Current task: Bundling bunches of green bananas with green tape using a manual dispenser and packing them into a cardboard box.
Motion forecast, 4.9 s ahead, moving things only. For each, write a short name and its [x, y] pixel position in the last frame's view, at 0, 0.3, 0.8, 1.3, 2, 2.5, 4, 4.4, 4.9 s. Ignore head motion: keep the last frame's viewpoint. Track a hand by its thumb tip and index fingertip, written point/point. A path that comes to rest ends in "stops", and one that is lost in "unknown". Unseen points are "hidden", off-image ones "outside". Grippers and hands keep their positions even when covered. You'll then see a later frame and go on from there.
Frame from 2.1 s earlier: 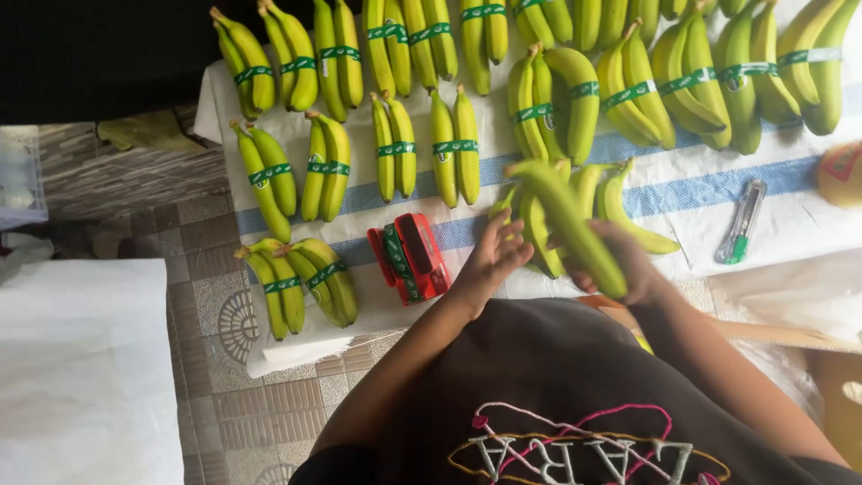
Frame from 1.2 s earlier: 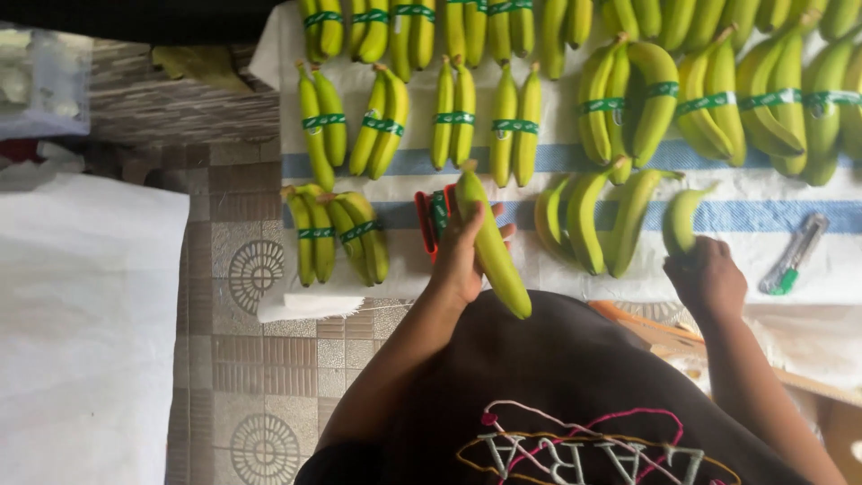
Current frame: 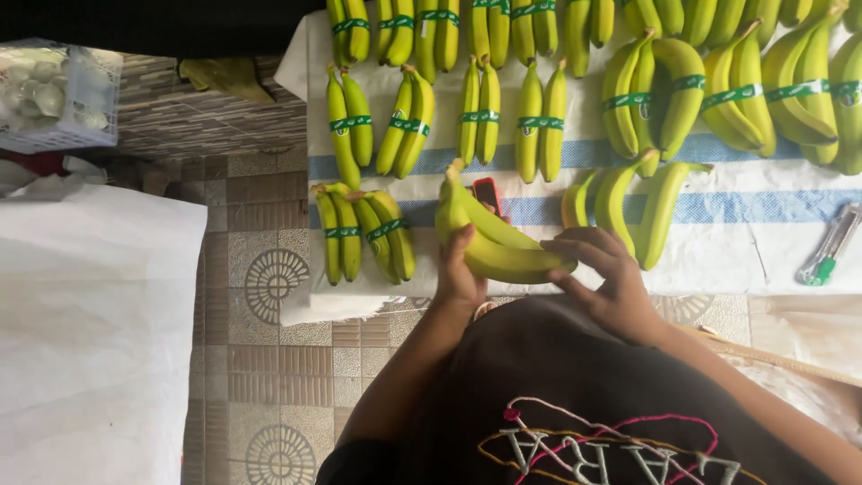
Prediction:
long green banana, paired and taped into a bundle: [496, 229] [504, 224] [537, 241] [514, 241] [522, 251] [527, 260] [494, 319] [476, 346] [470, 319]
curved green banana: [498, 260] [507, 258] [552, 280] [577, 273] [720, 205] [717, 218] stops
straight green banana: [660, 209] [660, 209] [660, 209] [660, 209] [660, 209] [673, 198] [481, 310] [462, 337] [459, 313]
left hand: [472, 223]/[467, 199] [469, 242]/[466, 191] [531, 303]/[474, 222] [465, 233]/[501, 217] [479, 230]/[475, 212] [488, 235]/[479, 212] [489, 372]/[432, 260] [471, 383]/[431, 297] [457, 345]/[421, 295]
right hand: [545, 275]/[546, 245] [547, 299]/[560, 201] [597, 285]/[589, 255] [667, 235]/[604, 236] [685, 227]/[714, 219] [664, 263]/[692, 222] [574, 304]/[521, 304] [514, 339]/[496, 328] [483, 238]/[493, 236]

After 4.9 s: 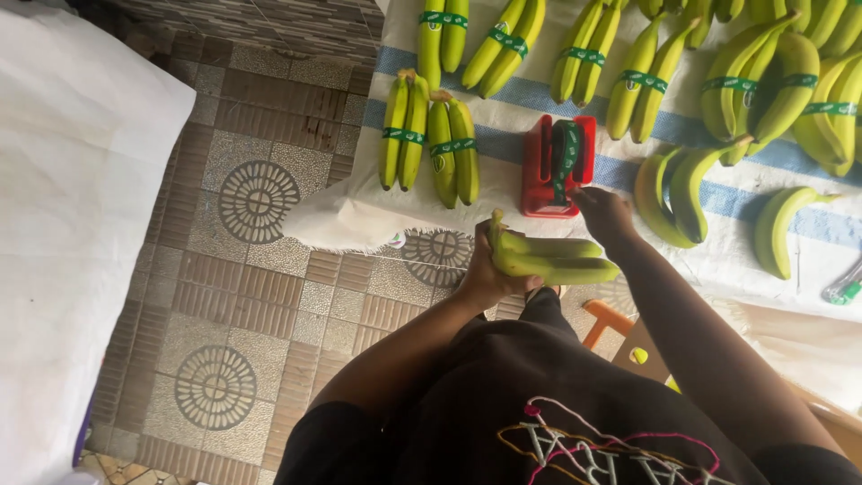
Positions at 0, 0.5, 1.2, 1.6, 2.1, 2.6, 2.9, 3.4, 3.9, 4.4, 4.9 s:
long green banana, paired and taped into a bundle: [552, 260] [567, 236] [581, 237] [580, 241] [586, 243] [587, 247] [574, 253] [567, 282] [551, 280] [594, 290] [601, 314]
left hand: [535, 283]/[499, 226] [567, 261]/[534, 203] [577, 253]/[533, 202] [574, 250]/[528, 207] [579, 248]/[531, 212] [583, 244]/[538, 218] [558, 259]/[522, 230] [554, 289]/[518, 248] [547, 290]/[514, 245] [579, 329]/[558, 261] [589, 346]/[601, 268]
right hand: [570, 186]/[573, 189] [610, 258]/[589, 213] [577, 323]/[580, 329] [556, 246]/[546, 255] [584, 232]/[554, 242] [616, 220]/[577, 221] [650, 210]/[609, 216] [563, 206]/[564, 217] [551, 224]/[556, 218] [613, 226]/[616, 231] [607, 264]/[590, 255]

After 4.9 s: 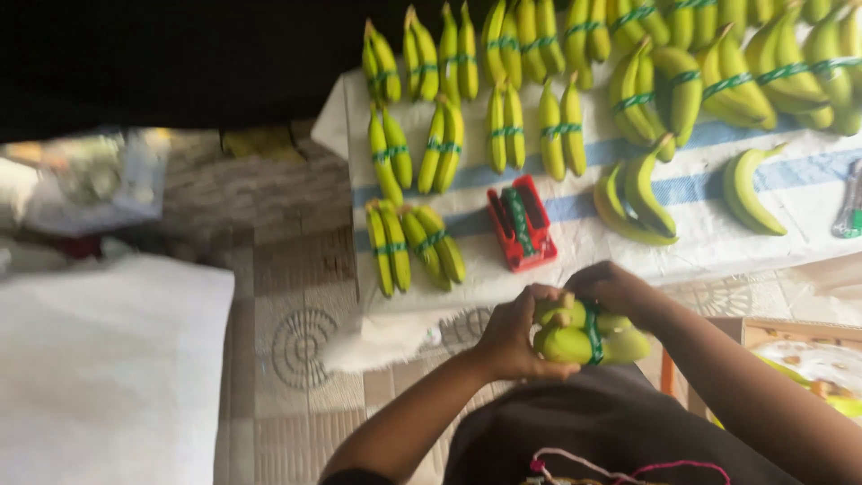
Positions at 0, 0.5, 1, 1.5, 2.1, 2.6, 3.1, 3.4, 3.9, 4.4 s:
long green banana, paired and taped into a bundle: [589, 337] [573, 322] [549, 294] [411, 159] [418, 145] stops
green and black pruning shears: hidden hidden hidden hidden [834, 433] [842, 433] [829, 429] [835, 430] outside [776, 326]
left hand: [572, 371]/[550, 298] [555, 346]/[585, 251] [546, 266]/[541, 249] [412, 146]/[421, 149] [424, 138]/[392, 126] [479, 174]/[467, 148] [546, 266]/[551, 246] [608, 291]/[615, 276] [630, 347]/[637, 333] [828, 353]/[794, 321]
right hand: [572, 291]/[559, 288] [554, 297]/[541, 311] [548, 285]/[535, 297] [808, 465]/[805, 460] outside [831, 468]/[857, 468] [818, 466]/[855, 466] [844, 462]/[857, 470] outside [813, 369]/[803, 367]

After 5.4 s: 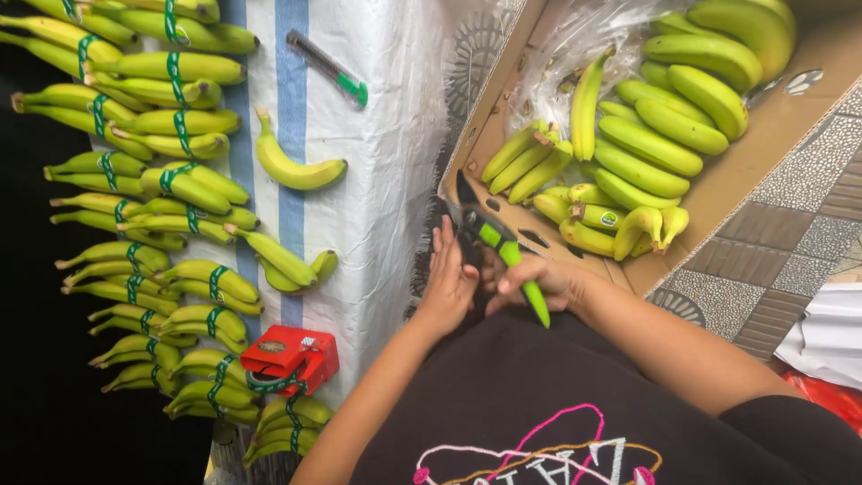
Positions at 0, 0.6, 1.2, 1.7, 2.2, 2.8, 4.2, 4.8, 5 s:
green and black pruning shears: [490, 238] [577, 178] [639, 188] [719, 172] [604, 196] [557, 229] [555, 243] [541, 268] [543, 269]
banana bunch with oval sticker: [582, 220] [582, 220] [565, 224] [506, 275] [515, 235] [482, 259] stops
left hand: [474, 265]/[462, 223] [454, 272]/[450, 256] [522, 322]/[491, 213] [472, 266]/[504, 207] [479, 217]/[504, 209] [404, 228]/[492, 219] [411, 262]/[483, 226] [442, 277]/[502, 243] [442, 277]/[496, 243]
right hand: [503, 293]/[462, 260] [568, 209]/[599, 197] [576, 241]/[606, 219] [663, 240]/[648, 208] [536, 263]/[559, 219] [509, 302]/[523, 235] [612, 360]/[541, 280] [605, 360]/[516, 297] [613, 365]/[539, 309]

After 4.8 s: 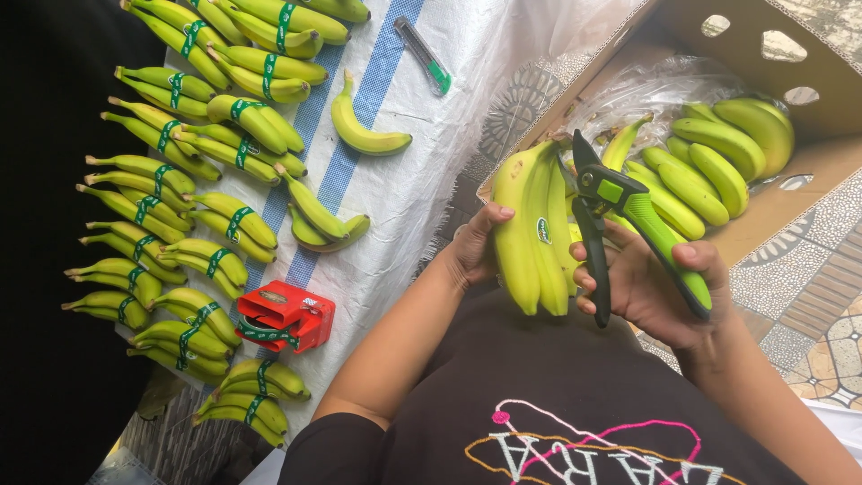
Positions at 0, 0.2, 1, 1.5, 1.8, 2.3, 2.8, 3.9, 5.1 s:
green and black pruning shears: [617, 199] [613, 207] [639, 182] [669, 193] [744, 189] [632, 212] [788, 162] [605, 145] [600, 220]
banana bunch with oval sticker: [536, 226] [531, 230] [550, 235] [517, 238] [490, 203] [573, 194] [665, 109] stops
long single green banana: hidden hidden hidden [670, 255] [694, 225] [723, 223] stops
yellow-green single banana: [618, 147] [618, 147] [618, 147] [618, 147] [618, 147] [618, 147] [618, 147] [618, 147] [529, 206]
left hand: [512, 212]/[563, 202] [507, 217]/[551, 208] [518, 209]/[567, 199] [521, 212]/[547, 219] [491, 183]/[516, 184] [592, 172]/[576, 174] [502, 228]/[501, 226] [414, 323]/[419, 319] [541, 187]/[535, 183]
right hand: [678, 252]/[591, 221] [670, 277]/[607, 234] [583, 223]/[597, 196] [657, 237]/[675, 198] [707, 219]/[751, 212] [597, 243]/[595, 221] [744, 194]/[801, 189] [598, 176]/[630, 159] [594, 271]/[580, 227]

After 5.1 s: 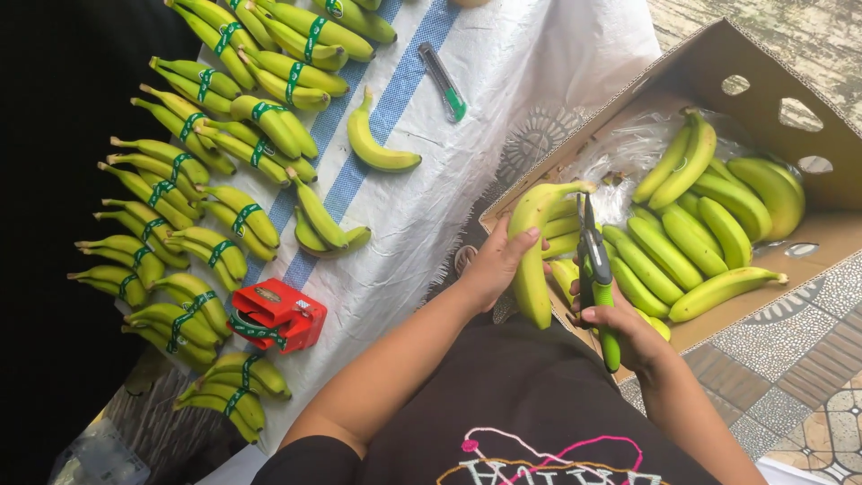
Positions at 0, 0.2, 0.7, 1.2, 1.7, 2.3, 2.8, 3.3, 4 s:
green and black pruning shears: [595, 267] [602, 263] [633, 264] [656, 281] [671, 293] [739, 304] [586, 206] [557, 217] [706, 177]
yellow-green single banana: [528, 242] [533, 247] [557, 257] [391, 208] [359, 174] [351, 175] stops
bunch of three green bananas: [563, 226] [563, 226] [563, 226] [563, 226] [563, 226] [563, 226] [563, 226] [571, 206] [575, 277]
left hand: [539, 230]/[534, 223] [546, 239]/[539, 230] [568, 241]/[573, 242] [386, 200]/[386, 204] [364, 184]/[340, 175] [395, 213]/[391, 193] [400, 278]/[401, 260] [391, 305]/[389, 290] [548, 240]/[587, 256]
right hand: [582, 318]/[575, 270] [591, 311]/[576, 263] [614, 295]/[612, 279] [662, 289]/[636, 287] [668, 297]/[651, 293] [697, 317]/[713, 311] [581, 235]/[602, 215] [586, 218]/[583, 214] [639, 235]/[683, 190]

